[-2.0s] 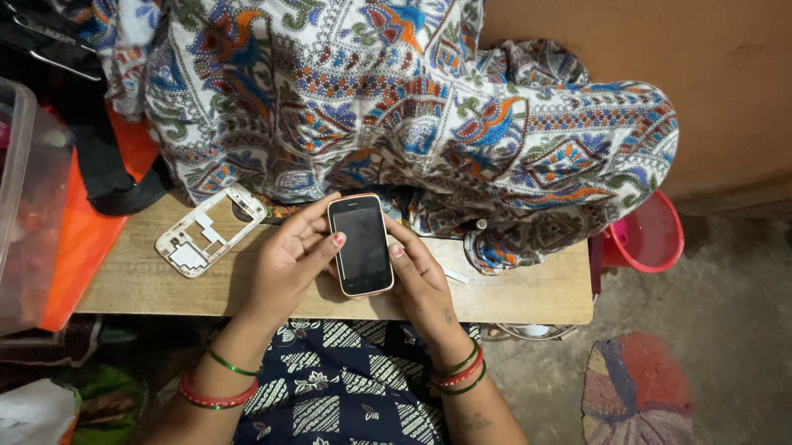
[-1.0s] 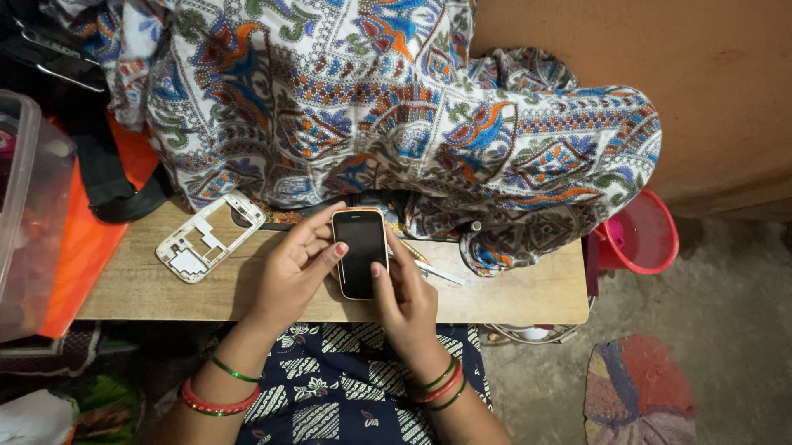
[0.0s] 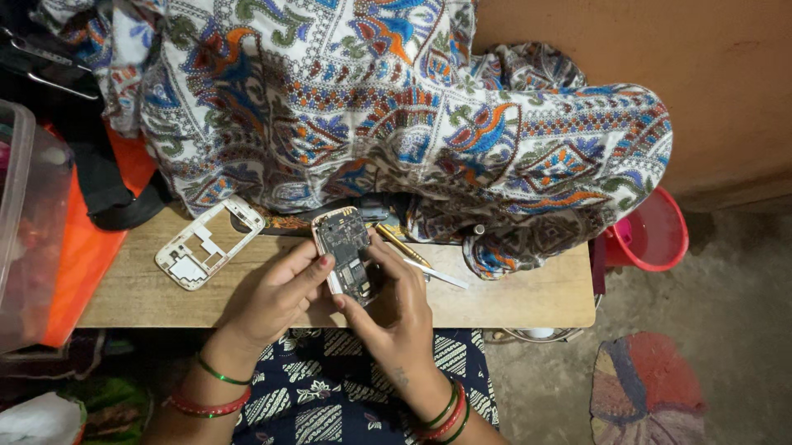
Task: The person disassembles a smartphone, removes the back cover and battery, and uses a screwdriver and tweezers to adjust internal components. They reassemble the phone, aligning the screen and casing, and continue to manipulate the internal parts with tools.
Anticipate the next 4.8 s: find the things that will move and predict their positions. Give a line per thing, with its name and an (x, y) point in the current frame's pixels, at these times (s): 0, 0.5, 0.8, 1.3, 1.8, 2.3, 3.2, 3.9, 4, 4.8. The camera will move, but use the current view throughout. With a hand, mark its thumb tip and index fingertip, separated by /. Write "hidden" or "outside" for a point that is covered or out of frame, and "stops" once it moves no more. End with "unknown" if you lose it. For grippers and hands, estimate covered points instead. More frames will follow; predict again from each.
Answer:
white plastic phone back frame: (210, 242) (210, 242) (210, 242) (210, 242) (210, 242) (210, 242) (210, 242) (201, 250) (214, 221) (365, 271)
phone circuit board with display: (349, 255) (346, 255) (348, 250) (330, 266) (340, 276) (355, 268) (325, 261) hidden hidden (321, 261)
orange-rimmed phone front glass panel: (343, 257) (340, 258) (344, 253) (330, 268) (336, 281) (330, 285) hidden hidden hidden hidden
left hand: (325, 258)/(351, 251) (328, 259)/(346, 236) (329, 258)/(331, 215) (319, 269)/(307, 231) (297, 263)/(306, 240) (296, 260)/(300, 238) (325, 269)/(323, 236) (335, 271)/(329, 238) (334, 273)/(328, 240) (314, 262)/(334, 239)
right hand: (339, 300)/(372, 248) (339, 303)/(368, 249) (350, 301)/(360, 251) (347, 310)/(344, 263) (348, 314)/(358, 258) (365, 309)/(381, 252) (323, 300)/(327, 251) (252, 254)/(235, 240) (281, 246)/(271, 230) (401, 279)/(392, 260)

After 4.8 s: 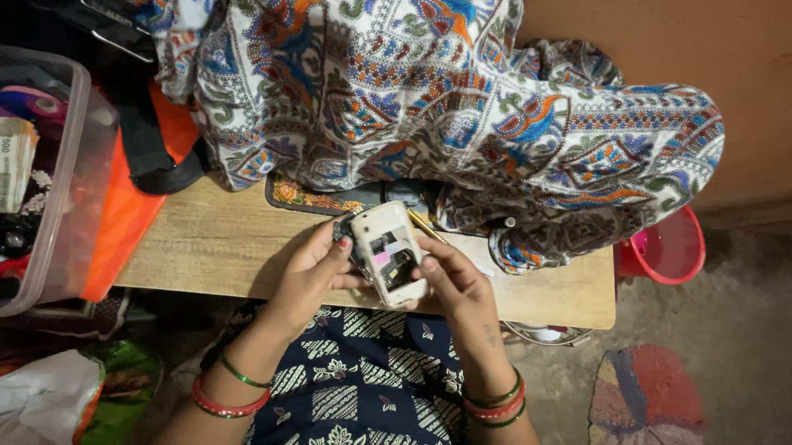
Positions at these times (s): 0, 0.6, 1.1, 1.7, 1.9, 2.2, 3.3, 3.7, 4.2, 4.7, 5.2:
white plastic phone back frame: (391, 253) (378, 254) (406, 238) (470, 235) (463, 243) (414, 278) (388, 263) (372, 235) (407, 271) (375, 255) (381, 251)
phone circuit board with display: (350, 239) (375, 257) (371, 251) (377, 256) (378, 256) (370, 247) (385, 261) (374, 238) (407, 276) (380, 260) (387, 258)
left hand: (344, 239)/(362, 219) (336, 241)/(358, 217) (337, 240)/(359, 216) (340, 236)/(362, 220) (340, 236)/(361, 224) (343, 238)/(362, 219) (351, 240)/(370, 217) (351, 244)/(339, 207) (349, 256)/(399, 253) (347, 240)/(395, 227) (332, 254)/(365, 206)
right hand: (430, 262)/(420, 244) (385, 281)/(405, 238) (408, 277)/(431, 229) (488, 268)/(485, 243) (470, 279)/(475, 240) (432, 311)/(429, 247) (391, 233)/(387, 208) (414, 239)/(421, 200) (435, 248)/(432, 213) (386, 273)/(420, 217) (379, 302)/(429, 228)

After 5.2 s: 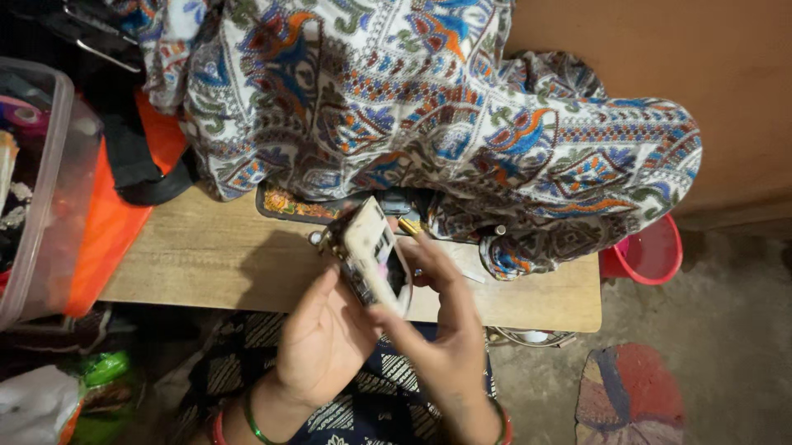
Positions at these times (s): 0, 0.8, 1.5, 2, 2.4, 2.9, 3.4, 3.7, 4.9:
white plastic phone back frame: (377, 260) (372, 263) (367, 259) (356, 272) (356, 270) (364, 280) (367, 326) (376, 279) (361, 261)
phone circuit board with display: (384, 266) (379, 272) (377, 269) (364, 282) (364, 280) (365, 290) (365, 313) (372, 284) (362, 261)
left hand: (330, 263)/(361, 216) (339, 279)/(347, 213) (347, 286)/(351, 219) (331, 284)/(355, 238) (327, 281)/(349, 230) (329, 281)/(339, 253) (321, 316)/(336, 295) (322, 270)/(331, 251) (327, 240)/(344, 216)
right hand: (376, 309)/(425, 237) (362, 319)/(401, 255) (358, 325)/(369, 270) (346, 331)/(392, 268) (398, 298)/(397, 270) (405, 307)/(411, 280) (403, 343)/(424, 320) (408, 308)/(417, 282) (388, 308)/(395, 262)

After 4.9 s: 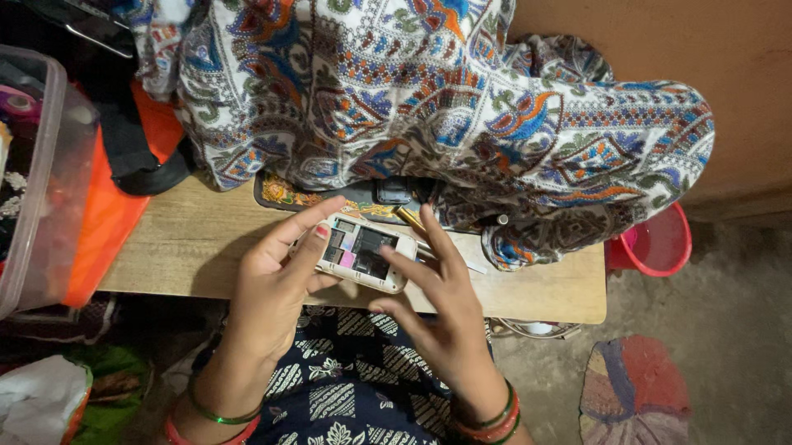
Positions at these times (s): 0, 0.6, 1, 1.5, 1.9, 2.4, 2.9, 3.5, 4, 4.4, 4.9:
white plastic phone back frame: (359, 251) (377, 263) (364, 270) (360, 271) (354, 272) (350, 270) (281, 236) (330, 271) (349, 280) (361, 281) (361, 286)
phone circuit board with display: (360, 251) (378, 262) (366, 270) (362, 271) (356, 270) (352, 268) (283, 235) (332, 271) (355, 280) (363, 281) (363, 287)
left hand: (323, 230)/(341, 205) (358, 269)/(362, 234) (354, 261)/(367, 232) (350, 259)/(363, 233) (349, 257)/(350, 217) (345, 254)/(350, 224) (266, 214)/(274, 188) (322, 254)/(330, 216) (336, 269)/(349, 226) (315, 273)/(359, 229) (310, 267)/(364, 234)
right hand: (387, 299)/(393, 252) (420, 275)/(413, 260) (407, 284)/(395, 270) (403, 283)/(389, 277) (397, 280)/(380, 277) (388, 281)/(387, 263) (450, 256)/(457, 243) (400, 284)/(396, 253) (343, 323)/(377, 251) (355, 325)/(390, 251) (356, 331)/(386, 258)

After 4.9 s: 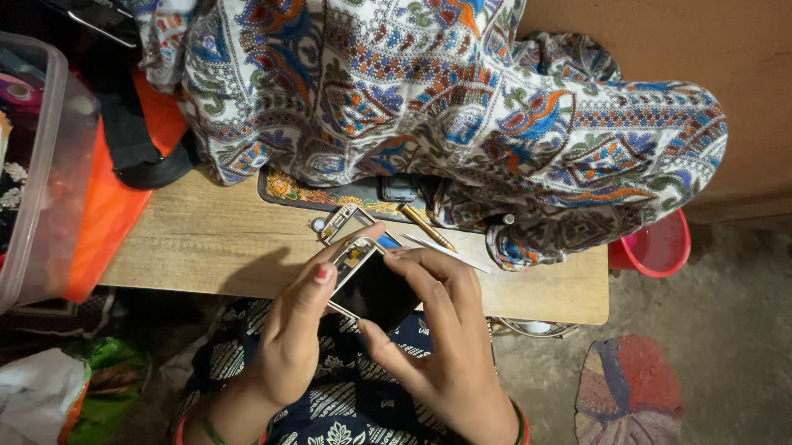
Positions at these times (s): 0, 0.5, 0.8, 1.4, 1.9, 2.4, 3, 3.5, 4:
white plastic phone back frame: (369, 284) (348, 293) (355, 296) (362, 305) (351, 293) (350, 280) (369, 256) (343, 236) (294, 208)
phone circuit board with display: (371, 286) (353, 298) (355, 309) (358, 318) (352, 292) (351, 279) (369, 255) (343, 234) (295, 207)
orange-rimmed phone front glass panel: (355, 227) (355, 227) (355, 227) (355, 227) (355, 227) (355, 227) hidden hidden (379, 240)
left hand: (318, 264)/(372, 231) (358, 287)/(369, 254) (355, 300)/(375, 271) (376, 315)/(390, 286) (350, 270)/(365, 243) (348, 250)/(355, 229) (359, 270)/(363, 226) (333, 250)/(333, 215) (290, 214)/(279, 180)
right hand: (363, 329)/(396, 256) (352, 335)/(385, 280) (390, 321)/(408, 288) (386, 325)/(397, 299) (401, 305)/(401, 268) (403, 296)/(399, 279) (413, 274)/(407, 256) (439, 260)/(437, 234) (377, 286)/(408, 241)

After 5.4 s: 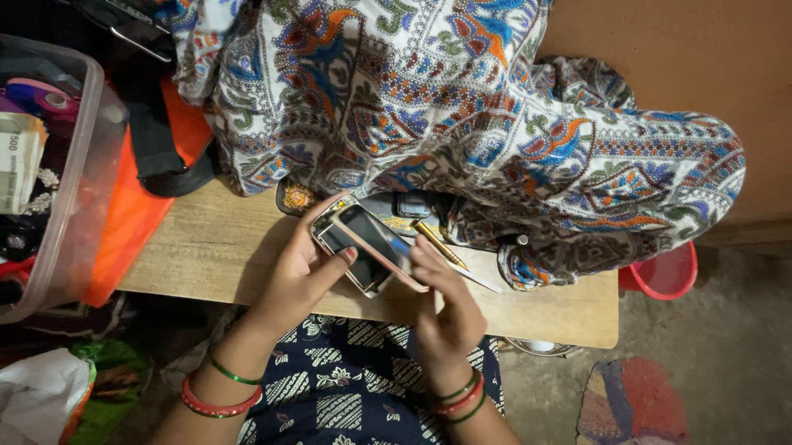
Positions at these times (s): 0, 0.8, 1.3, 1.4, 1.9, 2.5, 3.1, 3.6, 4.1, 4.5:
white plastic phone back frame: (356, 247) (357, 251) (356, 249) (356, 249) (358, 251) (358, 250) (370, 255) (406, 269) (415, 293) (427, 300)
phone circuit board with display: (356, 247) (359, 250) (362, 247) (362, 247) (364, 249) (362, 249) (372, 263) hidden hidden hidden
orange-rimmed phone front glass panel: (381, 247) (360, 246) (365, 245) (366, 247) (366, 249) (363, 249) (373, 263) (413, 276) (432, 300) (454, 308)
left hand: (351, 253)/(345, 198) (348, 271)/(350, 207) (345, 265)/(346, 198) (344, 267)/(348, 202) (349, 263)/(354, 206) (353, 263)/(352, 203) (351, 262)/(359, 223) (374, 287)/(388, 248) (384, 302)/(394, 275) (403, 315)/(396, 278)
right hand: (418, 280)/(422, 269) (380, 312)/(383, 272) (365, 297)/(393, 256) (365, 298)/(388, 252) (368, 299)/(383, 253) (367, 294)/(393, 246) (405, 271)/(416, 246) (440, 289)/(447, 267) (453, 303)/(463, 283) (461, 310)/(478, 290)

